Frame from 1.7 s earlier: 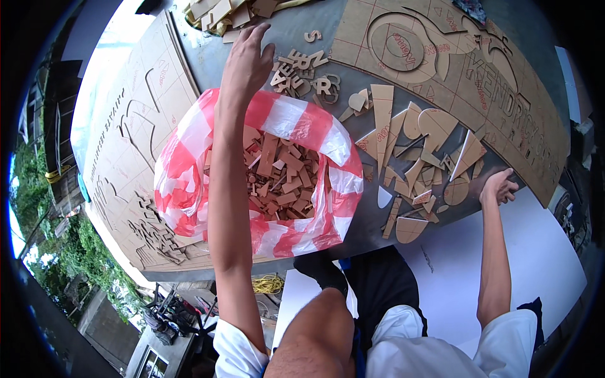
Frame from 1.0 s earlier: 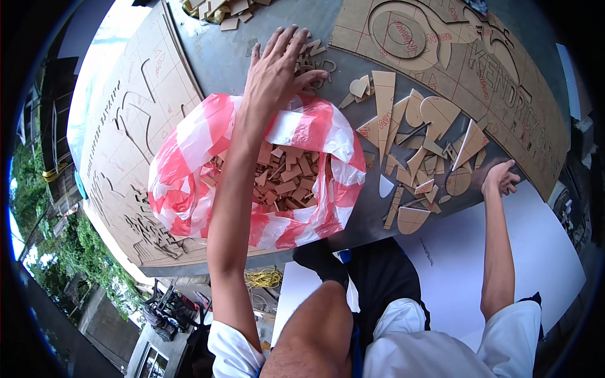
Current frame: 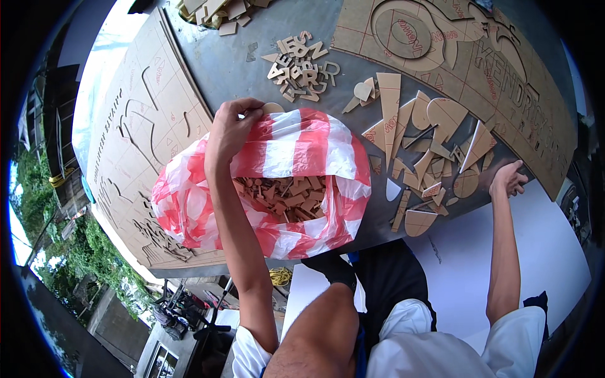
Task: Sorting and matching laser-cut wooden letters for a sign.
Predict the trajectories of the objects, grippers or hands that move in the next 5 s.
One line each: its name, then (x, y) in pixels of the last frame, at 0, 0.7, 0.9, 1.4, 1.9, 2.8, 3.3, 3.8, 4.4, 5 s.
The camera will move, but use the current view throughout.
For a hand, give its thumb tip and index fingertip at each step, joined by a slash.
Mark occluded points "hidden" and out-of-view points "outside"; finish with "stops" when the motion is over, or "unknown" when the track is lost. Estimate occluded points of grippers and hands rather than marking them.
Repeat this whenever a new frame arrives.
red and white striped plastic bag of offcuts: (263, 182) (285, 189) (248, 207) (292, 199) (248, 240) (278, 217) (272, 218) stops
small brown cutout fragment: hidden hidden hidden hidden hidden hidden hidden hidden (281, 201) (281, 227)
left hand: (262, 113)/(261, 104) (288, 191)/(285, 187) (215, 168)/(213, 163) (266, 225)/(254, 210) (179, 241)/(192, 233) (277, 230)/(266, 222) (283, 211)/(279, 204) (272, 213)/(264, 200) (285, 206)/(277, 195) (273, 218)/(286, 217)
right hand: (521, 160)/(522, 179) (524, 161)/(524, 181) (525, 157)/(528, 178) (529, 155)/(533, 175) stops

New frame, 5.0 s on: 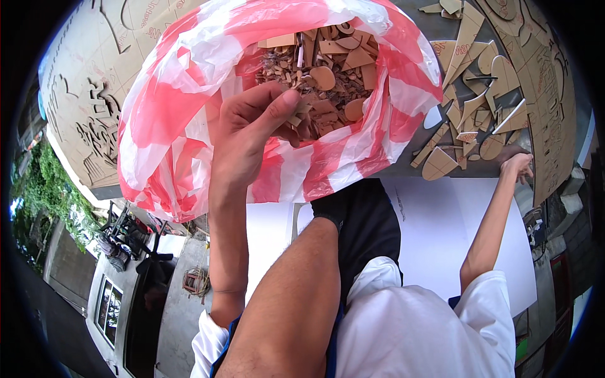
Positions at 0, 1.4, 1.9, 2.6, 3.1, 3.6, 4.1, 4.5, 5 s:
small pointed brown cutout: hidden hidden (324, 41) (456, 114) (546, 89) (544, 106) (542, 114) (543, 115) (543, 93)
left hand: (292, 92)/(307, 100) (355, 57)/(351, 35) (328, 63)/(326, 46) (455, 116)/(455, 79) (547, 90)/(541, 85) (548, 103)/(543, 99) (546, 110)/(542, 108) (548, 111)/(544, 108) (549, 91)/(544, 85)
right hand: (532, 153)/(532, 177) (530, 153)/(531, 178) (531, 152)/(531, 178) (522, 149)/(518, 166) (517, 148)/(517, 166) (513, 147)/(514, 165) stops

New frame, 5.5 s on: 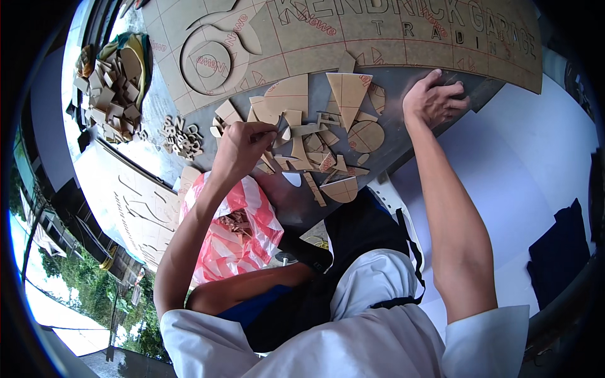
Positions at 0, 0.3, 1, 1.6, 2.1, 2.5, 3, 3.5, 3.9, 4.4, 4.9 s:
small oval brown cutout: hidden hidden (230, 216) (230, 216) (230, 216) (235, 228) (235, 239) (244, 215) (267, 192) (300, 159) (300, 159)
left hand: (271, 134)/(271, 129) (222, 181)/(225, 179) (283, 140)/(278, 129) (251, 148)/(247, 142) (238, 219)/(234, 219) (228, 225)/(233, 228) (235, 238)/(226, 225) (249, 210)/(251, 211) (245, 214)/(251, 213) (248, 207)/(229, 195) (235, 209)/(221, 202)
right hand: (435, 71)/(461, 85) (445, 68)/(466, 87) (455, 60)/(476, 78) (463, 55)/(486, 70) (458, 58)/(487, 75) (454, 60)/(483, 79) (449, 62)/(472, 81) (450, 65)/(468, 83) (453, 63)/(472, 83) (455, 61)/(476, 80) (455, 57)/(482, 74)

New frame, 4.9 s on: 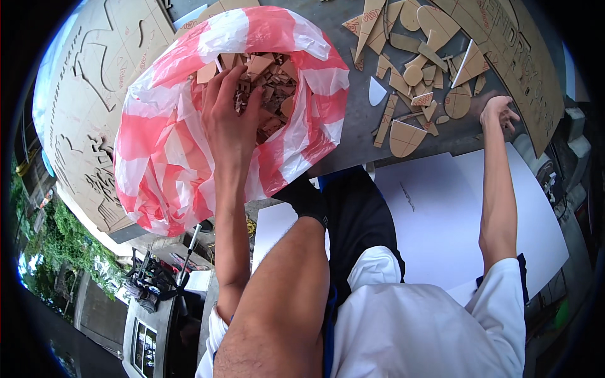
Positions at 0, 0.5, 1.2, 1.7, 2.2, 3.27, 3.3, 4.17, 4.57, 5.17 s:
red and white striped plastic bag of offcuts: (232, 118) (232, 118) (232, 118) (232, 118) (232, 118) (239, 119) (238, 117) (228, 99) stops
D-shaped brown cutout: (287, 107) (287, 107) (281, 106) (277, 105) (313, 118) hidden hidden (422, 69) stops
long brown strip: hidden hidden hidden hidden hidden (262, 83) (263, 84) outside hidden hidden
wide rectangular brown offcut: hidden hidden hidden hidden hidden (207, 65) (207, 65) hidden hidden (238, 122)
left hand: (263, 87)/(249, 66) (245, 71)/(240, 60) (302, 120)/(297, 91) (276, 118)/(275, 109) (274, 116)/(276, 106) (232, 94)/(237, 86) (232, 95)/(237, 86) (221, 101)/(217, 90) (216, 79)/(198, 79) (214, 99)/(232, 92)
right hand: (511, 102)/(518, 124) (435, 166)/(422, 164) (350, 143)/(346, 127) (326, 99)/(329, 89) (336, 119)/(335, 111) outside (235, 13)/outside outside unknown

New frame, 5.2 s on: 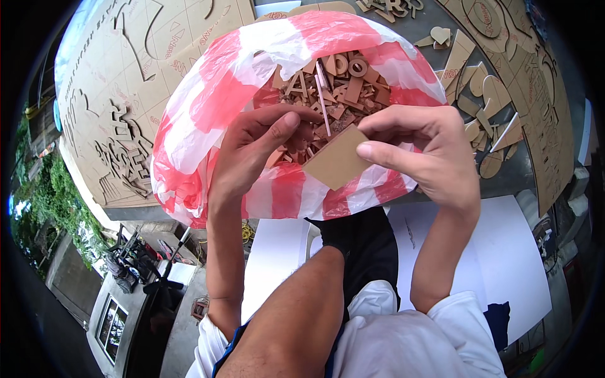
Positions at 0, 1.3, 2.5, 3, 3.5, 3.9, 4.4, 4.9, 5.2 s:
left hand: (300, 119)/(315, 115) (292, 87)/(286, 74) (340, 109)/(337, 101) (370, 97)/(362, 62) (358, 105)/(354, 81) (319, 105)/(312, 93) (315, 103)/(304, 95) (325, 113)/(321, 102) (322, 109)/(323, 97)
right hand: (364, 150)/(360, 125) (349, 60)/(347, 54) (427, 94)/(414, 67) unknown

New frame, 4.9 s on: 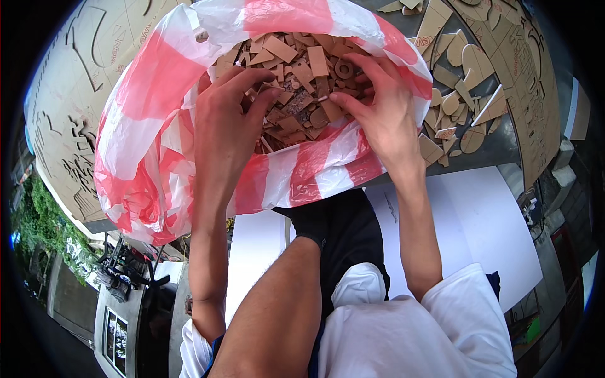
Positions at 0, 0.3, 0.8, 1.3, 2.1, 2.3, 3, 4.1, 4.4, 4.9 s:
notched brown offcut: hidden hidden hidden hidden hidden hidden hidden hidden (287, 123) (283, 107)
left hand: (273, 90)/(268, 78) (269, 86)/(270, 72) (255, 90)/(257, 77) (302, 115)/(300, 69) (257, 130)/(248, 68) (232, 128)/(216, 69) (233, 134)/(224, 116) (211, 124)/(207, 109) (270, 146)/(259, 131) (267, 153)/(260, 137)
right hand: (342, 93)/(355, 59) (337, 104)/(354, 58) (332, 83)/(348, 59) (342, 108)/(351, 64) (339, 139)/(337, 125) (337, 141)/(335, 126) (311, 148)/(316, 135) (291, 147)/(297, 136) (304, 134)/(307, 123) (315, 139)/(323, 128)

